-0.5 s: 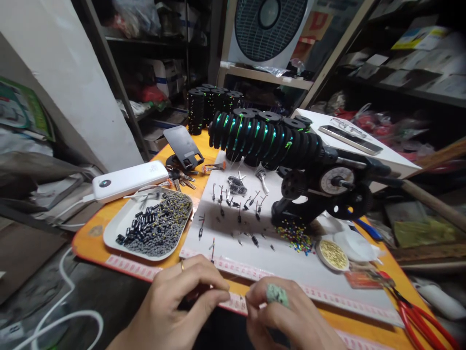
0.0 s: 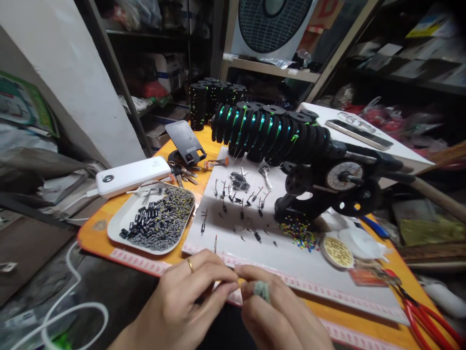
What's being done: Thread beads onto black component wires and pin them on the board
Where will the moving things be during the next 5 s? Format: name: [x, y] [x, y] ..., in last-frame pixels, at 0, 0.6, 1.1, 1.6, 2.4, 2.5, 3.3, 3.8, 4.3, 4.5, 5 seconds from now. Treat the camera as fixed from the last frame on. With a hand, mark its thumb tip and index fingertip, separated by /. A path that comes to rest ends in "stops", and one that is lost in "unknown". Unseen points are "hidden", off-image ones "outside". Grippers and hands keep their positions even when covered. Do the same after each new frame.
small gold bead on thin line: [240, 283] [236, 274] [231, 273] [232, 286] [220, 267] [218, 265] [221, 273] [223, 273] [226, 276] [225, 275] [225, 285]
left hand: [225, 278]/[239, 288] [230, 272]/[231, 287] [224, 275]/[228, 289] [224, 283]/[230, 293] [222, 262]/[211, 276] [221, 261]/[210, 273] [221, 272]/[214, 279] [214, 269]/[210, 277] [217, 276]/[224, 283] [222, 274]/[223, 283] [225, 278]/[221, 289]
right hand: [251, 305]/[239, 306] [249, 282]/[240, 282] [227, 282]/[230, 289] [241, 285]/[237, 298] [239, 271]/[225, 280] [243, 274]/[223, 284] [231, 276]/[224, 281] [235, 270]/[232, 278] [237, 275]/[231, 285] [234, 278]/[229, 286] [232, 280]/[227, 292]

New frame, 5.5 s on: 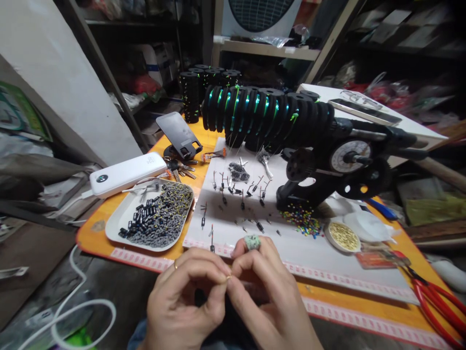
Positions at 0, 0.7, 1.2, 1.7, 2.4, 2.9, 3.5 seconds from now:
small gold bead on thin line: [229, 278] [233, 272] [241, 272] [242, 272] hidden hidden hidden
small black component with wire stem: [212, 247] [212, 247] [225, 239] [223, 244] [240, 232] [217, 229] [217, 229]
left hand: [224, 278]/[226, 284] [219, 274]/[226, 276] [217, 269]/[224, 251] [226, 269]/[236, 273] [230, 255]/[244, 258] [200, 242]/[208, 249] [187, 233]/[191, 241]
right hand: [234, 275]/[233, 286] [244, 279]/[240, 286] [249, 274]/[247, 283] [250, 275]/[249, 284] [262, 264]/[260, 268] [234, 256]/[232, 262] [218, 250]/[215, 255]

